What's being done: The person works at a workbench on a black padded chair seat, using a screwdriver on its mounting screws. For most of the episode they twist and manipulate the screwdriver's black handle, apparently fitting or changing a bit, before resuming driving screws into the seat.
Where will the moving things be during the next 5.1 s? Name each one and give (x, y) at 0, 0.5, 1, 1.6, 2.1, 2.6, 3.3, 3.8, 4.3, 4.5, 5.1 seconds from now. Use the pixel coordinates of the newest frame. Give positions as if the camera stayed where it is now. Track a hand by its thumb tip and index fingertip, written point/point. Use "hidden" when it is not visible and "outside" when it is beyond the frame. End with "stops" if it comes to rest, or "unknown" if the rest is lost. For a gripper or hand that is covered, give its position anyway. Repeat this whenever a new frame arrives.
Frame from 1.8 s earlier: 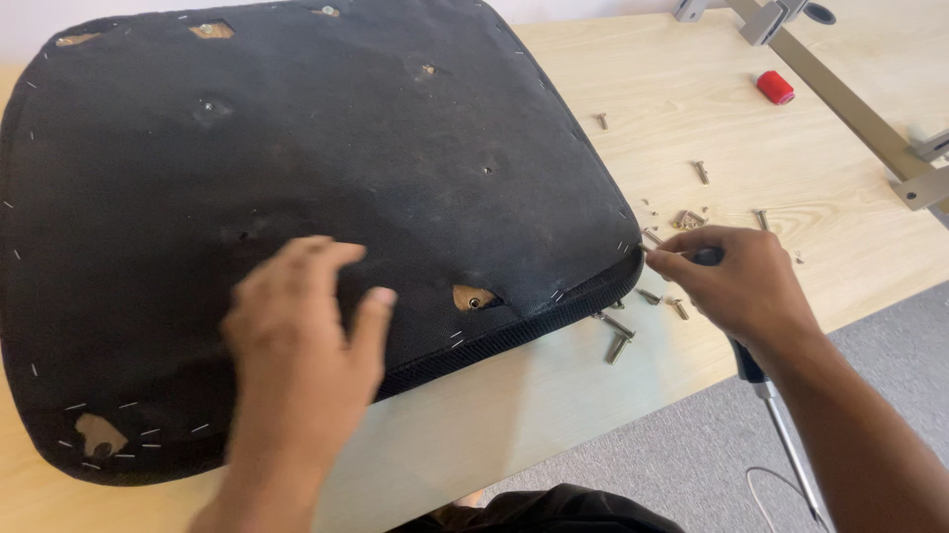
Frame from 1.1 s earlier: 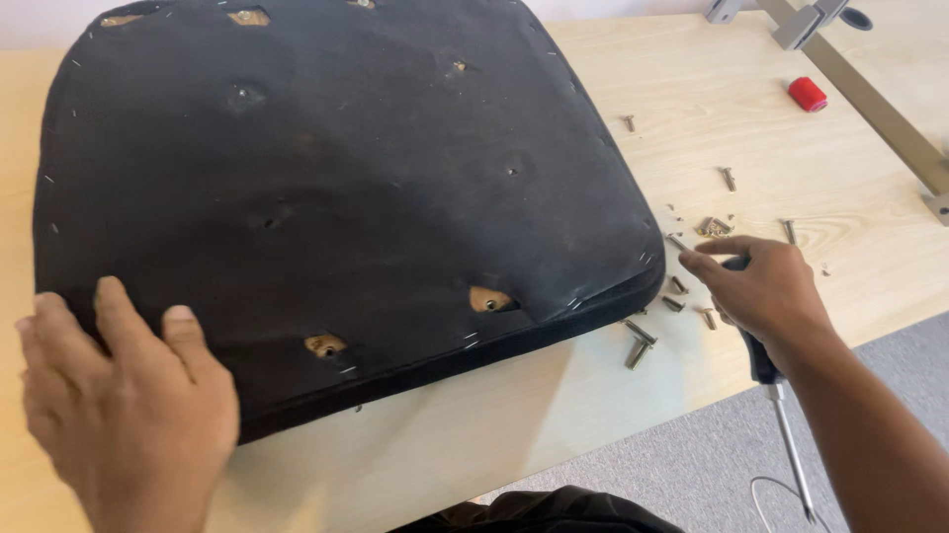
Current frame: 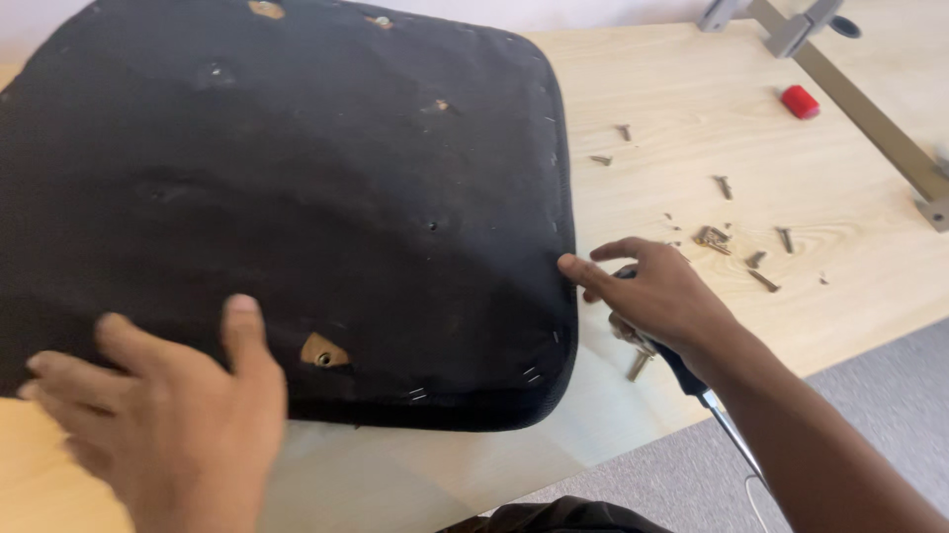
black padded chair seat: (289, 207) (288, 219) (291, 224) (310, 215) (278, 220) (295, 234) (291, 216) (318, 227) (308, 228) (297, 230) (266, 199)
black-handled screwdriver: (694, 385) (684, 375) (682, 403) (665, 230) (659, 277) (715, 364) (711, 359) (711, 449) (728, 395) (712, 407) (606, 184)
left hand: (233, 317)/(83, 330) (254, 341)/(110, 338) (134, 284)/(17, 308) (268, 293)/(103, 297) (142, 261)/(7, 229) (128, 298)/(28, 266) (65, 386)/outside (44, 240)/outside (275, 296)/(128, 289) (236, 289)/(95, 268) (243, 267)/(116, 253)
right hand: (556, 268)/(604, 269) (539, 283)/(577, 306) (526, 309)/(569, 336) (545, 162)/(601, 111) (537, 209)/(580, 190) (578, 271)/(607, 265) (557, 282)/(588, 294) (536, 423)/(579, 435) (553, 300)/(576, 327) (530, 323)/(562, 348) (576, 213)/(564, 148)

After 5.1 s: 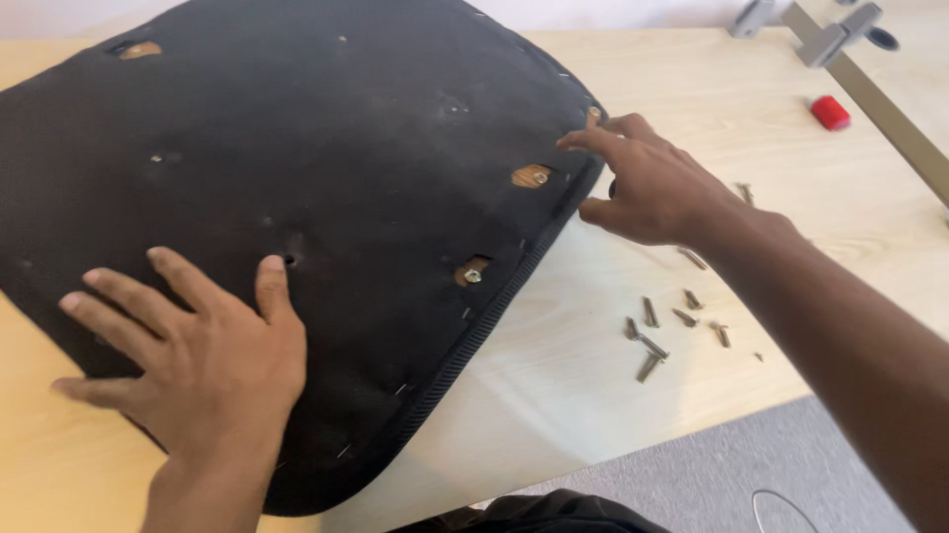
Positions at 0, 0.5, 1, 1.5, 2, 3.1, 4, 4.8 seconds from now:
black padded chair seat: (289, 207) (297, 208) (296, 228) (317, 226) (336, 230) (229, 293) stops
black-handled screwdriver: (614, 190) (649, 234) (683, 278) (718, 321) (743, 410) (654, 411) (412, 347) (306, 366)
left hand: (267, 271)/(152, 258) (235, 262)/(135, 230) (174, 276)/(84, 244) (187, 319)/(45, 317) (177, 311)/(45, 276) (275, 388)/(262, 346) (304, 406)/(287, 376) (333, 428)/(331, 404)
right hand: (584, 218)/(572, 155) (568, 249)/(561, 208) (539, 242)/(558, 243) (581, 239)/(625, 268) (585, 297)/(639, 334) (572, 182)/(587, 230) (807, 176)/(534, 303) (383, 83)/(360, 195)

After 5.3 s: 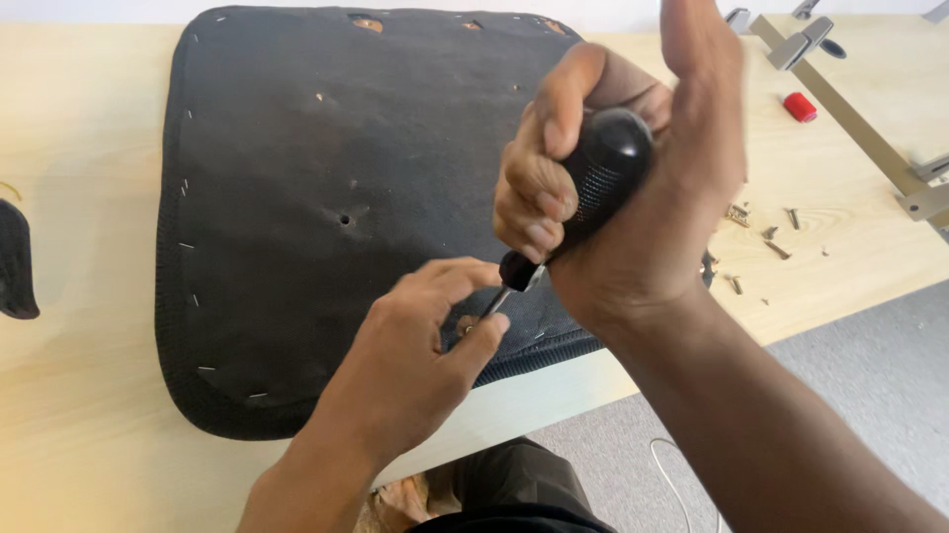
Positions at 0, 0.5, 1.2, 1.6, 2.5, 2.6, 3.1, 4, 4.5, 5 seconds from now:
black-handled screwdriver: (534, 255) (529, 248) (539, 245) (557, 250) (528, 233) (524, 231) (524, 241) (516, 230) (522, 232) (513, 233)
left hand: (495, 321)/(493, 294) (507, 312)/(485, 308) (493, 326)/(486, 303) (516, 320)/(487, 288) (554, 301)/(532, 264) (542, 299)/(534, 264) (541, 299)/(512, 247) (555, 280)/(532, 226) (544, 291)/(531, 218) (529, 281)/(542, 158)
right hand: (702, 2)/(577, 176) (651, 17)/(524, 146) (680, 79)/(586, 129) (629, 70)/(579, 132) (554, 195)/(553, 130) (563, 184)/(557, 136) (533, 207)/(527, 139) (545, 221)/(538, 163) (562, 230)/(551, 160) (563, 237)/(525, 156)

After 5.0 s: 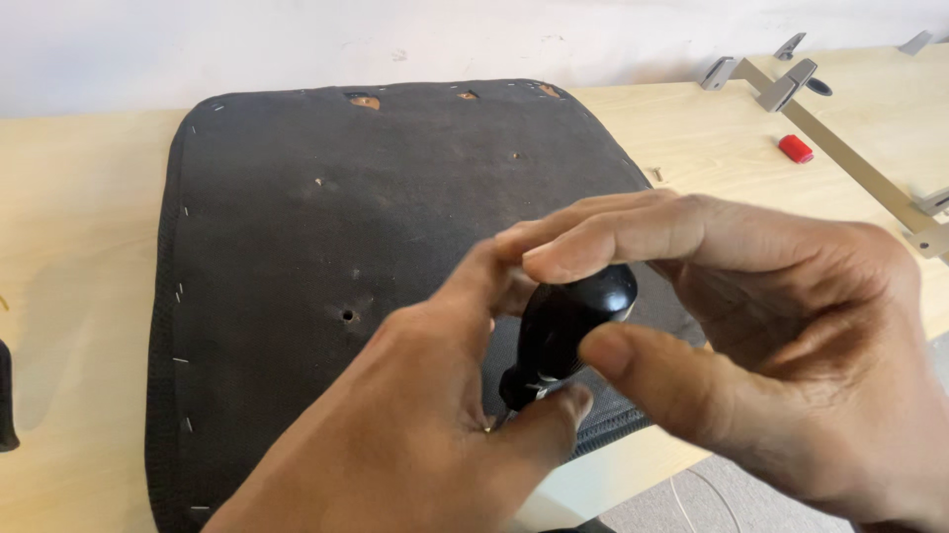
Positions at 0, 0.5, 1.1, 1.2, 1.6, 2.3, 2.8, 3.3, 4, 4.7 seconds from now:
black-handled screwdriver: (549, 343) (557, 315) (532, 307) (517, 308) (552, 309) (551, 315) (559, 326) (568, 301) (552, 299) (559, 302)
left hand: (569, 395)/(567, 252) (569, 387)/(527, 319) (560, 356)/(538, 285) (568, 367)/(517, 297) (568, 350)/(546, 270) (542, 369)/(540, 237) (587, 391)/(519, 332) (564, 362)/(554, 303) (581, 344)/(547, 258) (597, 350)/(556, 262)
right hand: (607, 354)/(560, 271) (583, 325)/(553, 253) (554, 337)/(530, 266) (548, 329)/(530, 274) (585, 335)/(550, 266) (602, 349)/(550, 282) (581, 341)/(564, 247) (611, 296)/(572, 258) (613, 312)/(578, 240) (627, 288)/(598, 219)

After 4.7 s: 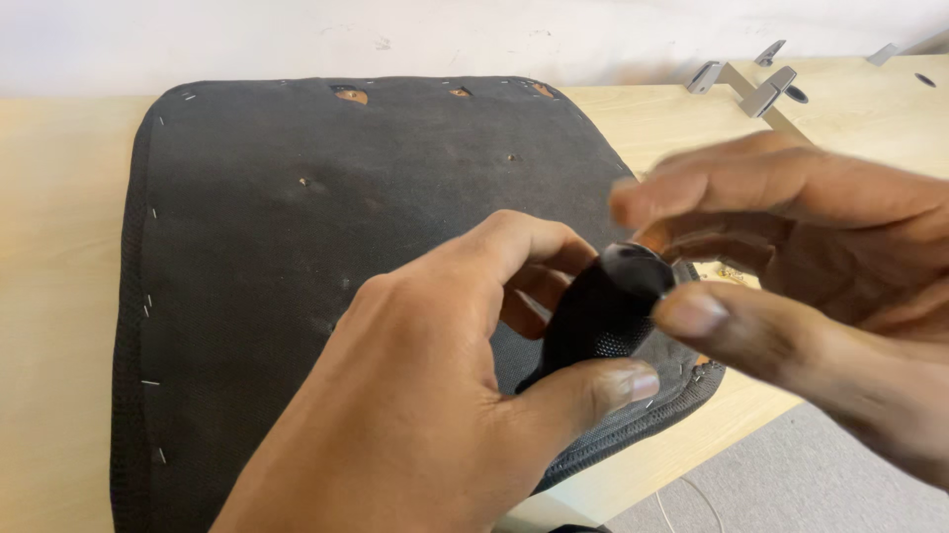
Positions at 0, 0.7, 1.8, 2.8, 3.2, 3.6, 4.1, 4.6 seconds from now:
black-handled screwdriver: (593, 326) (609, 351) (600, 338) (610, 336) (620, 337) (594, 345) (599, 337) (598, 345)
left hand: (644, 384)/(583, 279) (685, 398)/(602, 312) (643, 429)/(562, 356) (633, 404)/(601, 325) (644, 401)/(607, 308) (668, 420)/(577, 354) (645, 413)/(566, 344) (641, 427)/(557, 352)
right hand: (671, 312)/(639, 235) (678, 350)/(653, 272) (652, 350)/(621, 257) (672, 327)/(637, 256) (702, 334)/(642, 258) (666, 341)/(631, 256) (652, 333)/(623, 254) (645, 328)/(607, 273)

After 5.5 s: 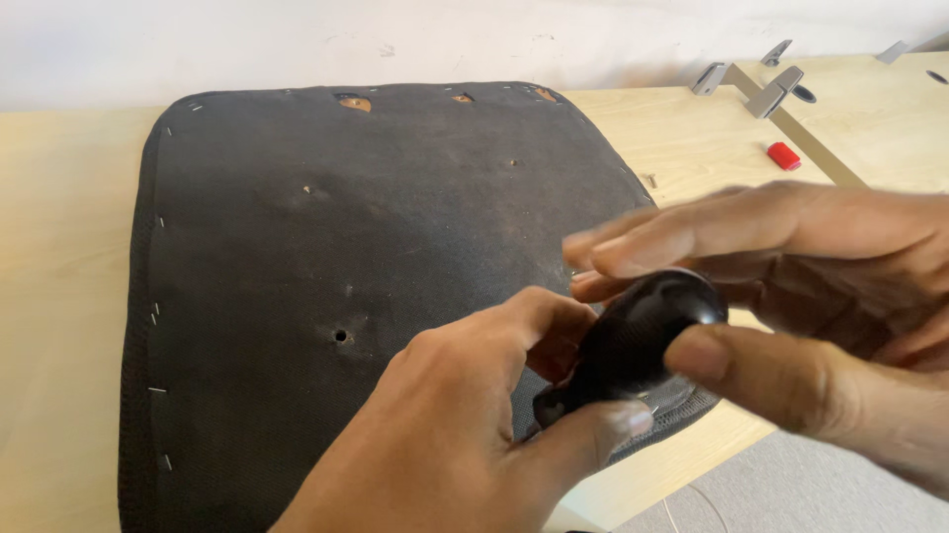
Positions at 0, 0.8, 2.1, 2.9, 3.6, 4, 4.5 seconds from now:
black-handled screwdriver: (615, 352) (584, 342) (590, 348) (601, 341) (588, 377) (612, 356) (597, 343)
left hand: (639, 421)/(595, 348) (597, 420)/(533, 369) (664, 411)/(584, 336) (614, 408)/(598, 340) (646, 430)/(591, 348) (657, 413)/(594, 295) (654, 356)/(569, 287)
right hand: (660, 335)/(619, 276) (619, 319)/(593, 266) (649, 332)/(615, 263) (664, 348)/(624, 267) (643, 372)/(604, 313) (682, 354)/(613, 315) (581, 420)/(558, 320)

